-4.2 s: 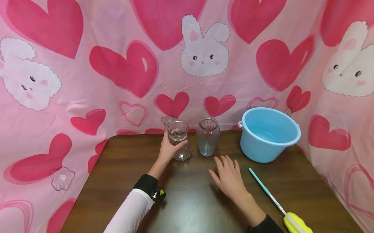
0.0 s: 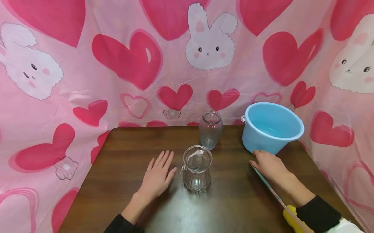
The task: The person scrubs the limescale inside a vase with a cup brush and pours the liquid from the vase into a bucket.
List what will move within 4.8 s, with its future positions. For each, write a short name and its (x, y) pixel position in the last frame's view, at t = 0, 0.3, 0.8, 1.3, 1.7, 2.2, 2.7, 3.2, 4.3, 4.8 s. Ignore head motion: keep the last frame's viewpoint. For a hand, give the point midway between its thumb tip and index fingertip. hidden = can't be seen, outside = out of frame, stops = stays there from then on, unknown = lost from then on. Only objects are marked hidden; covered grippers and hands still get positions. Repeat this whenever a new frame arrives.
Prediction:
yellow sponge cup brush with teal handle: (279, 200) (279, 200) (278, 201) (276, 198) (255, 178) (243, 133) (218, 120) (204, 141) (201, 158) (202, 159)
right hand: (251, 163) (259, 174) (258, 181) (256, 179) (242, 158) (242, 114) (224, 102) (205, 127) (201, 148) (203, 151)

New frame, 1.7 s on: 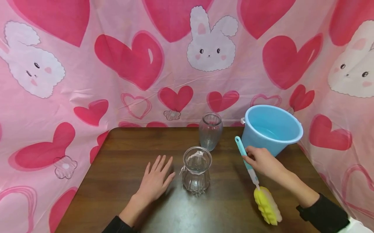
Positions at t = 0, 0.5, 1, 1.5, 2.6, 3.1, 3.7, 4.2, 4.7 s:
yellow sponge cup brush with teal handle: (255, 180) (243, 134) (219, 121) (204, 142) (201, 159) (202, 160) (198, 156) stops
right hand: (242, 160) (242, 115) (225, 103) (205, 128) (201, 149) (204, 152) (223, 152) (228, 166) (228, 165)

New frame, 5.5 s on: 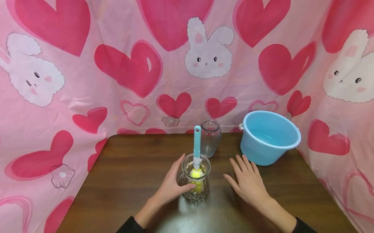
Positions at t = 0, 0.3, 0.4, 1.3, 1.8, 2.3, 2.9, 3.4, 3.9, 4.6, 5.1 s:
left hand: (188, 170) (194, 169) (194, 169) (199, 173) stops
right hand: (226, 169) (225, 168) (225, 167) (192, 144) (192, 147) (196, 145) (204, 136) (203, 136) (198, 145) (195, 151) (201, 141)

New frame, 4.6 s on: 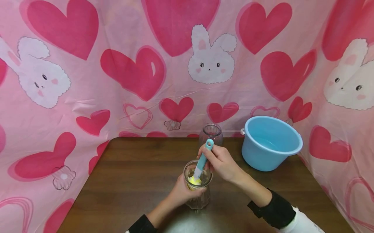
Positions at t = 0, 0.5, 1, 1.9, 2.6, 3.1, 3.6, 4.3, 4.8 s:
yellow sponge cup brush with teal handle: (199, 171) (203, 162) (202, 164) (200, 164) (196, 163) (196, 163) (199, 155) (199, 159) (197, 170)
right hand: (198, 154) (205, 144) (202, 147) (195, 151) (188, 150) (187, 151) (193, 139) (194, 140) (191, 150)

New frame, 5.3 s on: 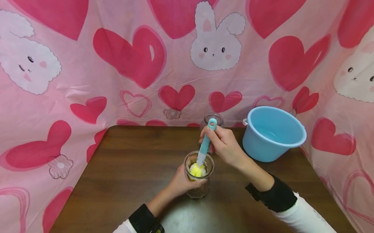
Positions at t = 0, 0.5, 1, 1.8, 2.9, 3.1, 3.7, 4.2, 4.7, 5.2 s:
yellow sponge cup brush with teal handle: (202, 157) (200, 158) (199, 165) (197, 164) (196, 162) (195, 165) (195, 164) (197, 161) (197, 161) (194, 165)
right hand: (200, 136) (197, 139) (192, 146) (185, 149) (184, 152) (183, 156) (184, 157) (188, 152) (191, 148) (191, 149)

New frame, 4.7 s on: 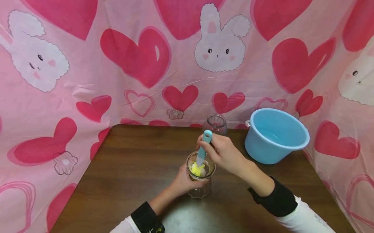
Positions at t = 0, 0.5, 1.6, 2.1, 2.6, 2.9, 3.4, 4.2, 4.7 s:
yellow sponge cup brush with teal handle: (200, 160) (198, 163) (203, 159) (198, 167) (201, 162) (199, 166) (201, 165) (201, 167) (203, 159)
right hand: (195, 146) (195, 148) (203, 142) (196, 151) (200, 144) (196, 150) (197, 149) (196, 150) (199, 144)

